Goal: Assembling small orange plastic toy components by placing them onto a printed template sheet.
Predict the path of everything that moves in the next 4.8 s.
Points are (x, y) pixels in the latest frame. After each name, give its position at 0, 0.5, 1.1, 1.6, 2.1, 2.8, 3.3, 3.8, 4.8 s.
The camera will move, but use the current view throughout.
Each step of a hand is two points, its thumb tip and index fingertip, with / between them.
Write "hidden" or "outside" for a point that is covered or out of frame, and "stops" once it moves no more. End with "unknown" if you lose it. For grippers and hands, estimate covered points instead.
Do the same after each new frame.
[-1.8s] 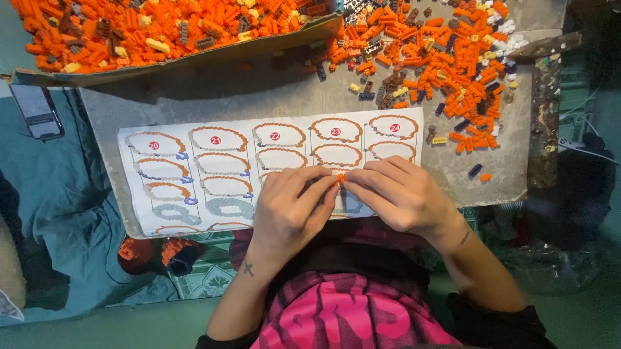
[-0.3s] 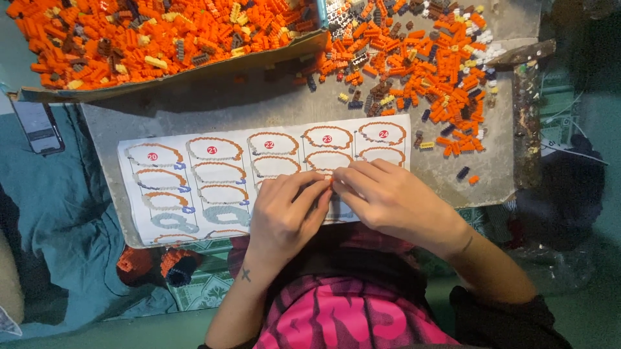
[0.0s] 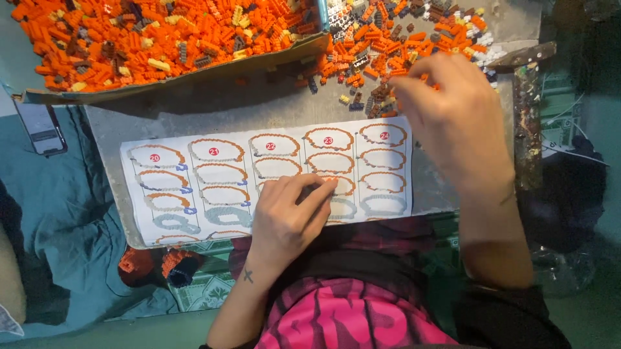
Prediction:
small gray brick: hidden hidden hidden (378, 161) (374, 170) (368, 183) stops
longer dark gray brick: hidden hidden hidden hidden (379, 113) (368, 158) stops
left hand: (326, 195)/(332, 183) (338, 196)/(326, 188) (340, 196)/(326, 191) (337, 194)/(326, 191) stops
right hand: (399, 86)/(399, 83) (392, 75)/(396, 75) (383, 152)/(385, 155) (386, 168)/(380, 159) (378, 120)/(389, 110) (366, 157)/(374, 152) (357, 91)/(357, 90) (373, 160)/(364, 154) (378, 55)/(381, 52)

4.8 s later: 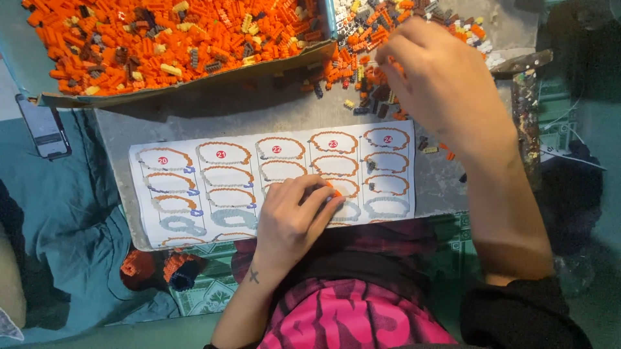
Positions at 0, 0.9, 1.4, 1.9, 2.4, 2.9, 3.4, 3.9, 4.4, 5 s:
orange and gray brick assembly: (336, 193) (337, 187) (336, 185) stops
small gray brick: (372, 186) (372, 186) (372, 186) (372, 186) (372, 186) (372, 186) (372, 186) (372, 186) (356, 193) (344, 195)
small gray brick: hidden (381, 147) (379, 157) (344, 189) (343, 191) (343, 190) (343, 191) (342, 191) (339, 192) hidden
left hand: (340, 196)/(330, 195) (336, 191)/(332, 188) (336, 191)/(330, 188) (336, 192)/(337, 186) stops
right hand: (383, 61)/(386, 58) (391, 158)/(389, 147) (385, 156)/(386, 155) (350, 188)/(346, 190) (349, 187)/(345, 189) (352, 184)/(347, 189) (353, 186)/(348, 192) (395, 177)/(386, 175) (367, 191)/(359, 193) (351, 196)/(346, 196)

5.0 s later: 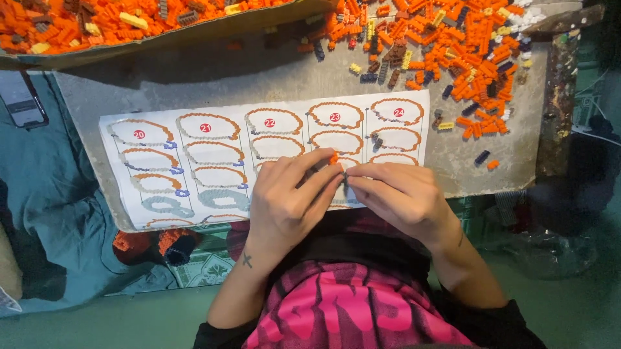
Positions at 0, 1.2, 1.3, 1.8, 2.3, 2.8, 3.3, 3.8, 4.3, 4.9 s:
orange and gray brick assembly: (335, 162) (335, 162) (334, 161) (335, 162) (335, 164) (329, 172) (331, 175) (337, 183) (343, 193) (339, 197)
small gray brick: (375, 136) (375, 136) (375, 136) (375, 136) (375, 136) (376, 137) (370, 138) hidden hidden (351, 188)
left hand: (339, 174)/(341, 166) (338, 175)/(339, 167) (337, 176)/(339, 167) (333, 177)/(340, 167) (333, 174)/(339, 167) (328, 173)/(331, 154) (335, 175)/(331, 164) (339, 187)/(338, 181) (349, 198)/(351, 183) (346, 201)/(347, 187)
right hand: (354, 179)/(348, 179) (351, 179)/(348, 178) (352, 176)/(347, 178) (350, 192)/(352, 191) (365, 175)/(361, 170) (382, 141)/(385, 129) (374, 138)/(377, 136) (374, 153)/(371, 156) (360, 179)/(356, 182) (353, 190)/(354, 196)

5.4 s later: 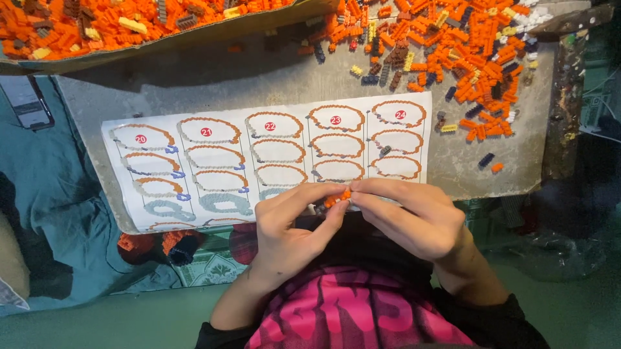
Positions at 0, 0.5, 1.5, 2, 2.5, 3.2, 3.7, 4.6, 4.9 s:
orange and gray brick assembly: (337, 199) (335, 200) (336, 202) (338, 203) (338, 203) (350, 203) (351, 193) (342, 178) (340, 174)
longer dark gray brick: (384, 151) (384, 151) (372, 191) (355, 196) (355, 194) (358, 198) (351, 181) hidden hidden
left hand: (347, 201)/(345, 186) (348, 203)/(343, 190) (351, 202)/(344, 195) (351, 204)/(345, 196) (350, 202)/(346, 195) (349, 205)/(356, 203) (353, 197)/(351, 188) (349, 175)/(342, 146) (360, 183)/(342, 151)
right hand: (355, 191)/(350, 197) (356, 196)/(346, 196) (374, 197)/(378, 192) (357, 200)/(364, 195) (357, 199)/(364, 194) (361, 196)/(363, 203) (355, 172)/(354, 180) (445, 108)/(447, 101) (440, 111)/(440, 99)

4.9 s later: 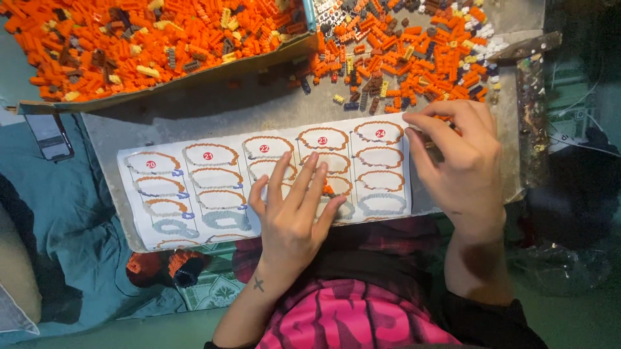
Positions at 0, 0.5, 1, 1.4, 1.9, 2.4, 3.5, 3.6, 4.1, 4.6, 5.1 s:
orange and gray brick assembly: (329, 191) (329, 191) (329, 191) (329, 191) (326, 185) (327, 188) hidden hidden (326, 185) (324, 177) (323, 183)
tiny orange brick: hidden hidden hidden hidden (325, 168) (317, 164) hidden hidden (320, 166) (325, 173) (323, 182)
narrow orange brick: hidden hidden hidden hidden hidden hidden hidden hidden hidden (356, 69) (338, 154)
right hand: (411, 127)/(409, 116) (341, 85)/(323, 78) (326, 81)/(328, 88) (350, 140)/(351, 139) (334, 174)/(329, 166) (327, 162)/(323, 168) (331, 168)/(330, 172) (331, 168)/(331, 172) (365, 89)/(369, 86) (358, 65)/(370, 69) (347, 159)/(338, 156)

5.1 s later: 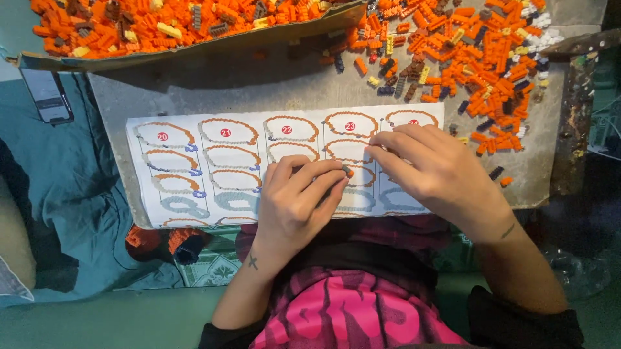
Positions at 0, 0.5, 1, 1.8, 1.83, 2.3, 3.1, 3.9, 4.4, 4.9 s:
small orange brick: (506, 181) (506, 181) (506, 181) (506, 181) (506, 181) (506, 170) (507, 154) hidden hidden hidden
narrow orange brick: (371, 145) (356, 172) (353, 175) (355, 168) stops
right hand: (380, 151)/(371, 147) (362, 172)/(362, 175) (360, 173)/(360, 177) (362, 167)/(366, 177) (364, 168)/(364, 176) (486, 170)/(487, 160) (509, 152)/(514, 149) (411, 111)/(405, 81) (440, 88)/(439, 50) (459, 65)/(460, 34)

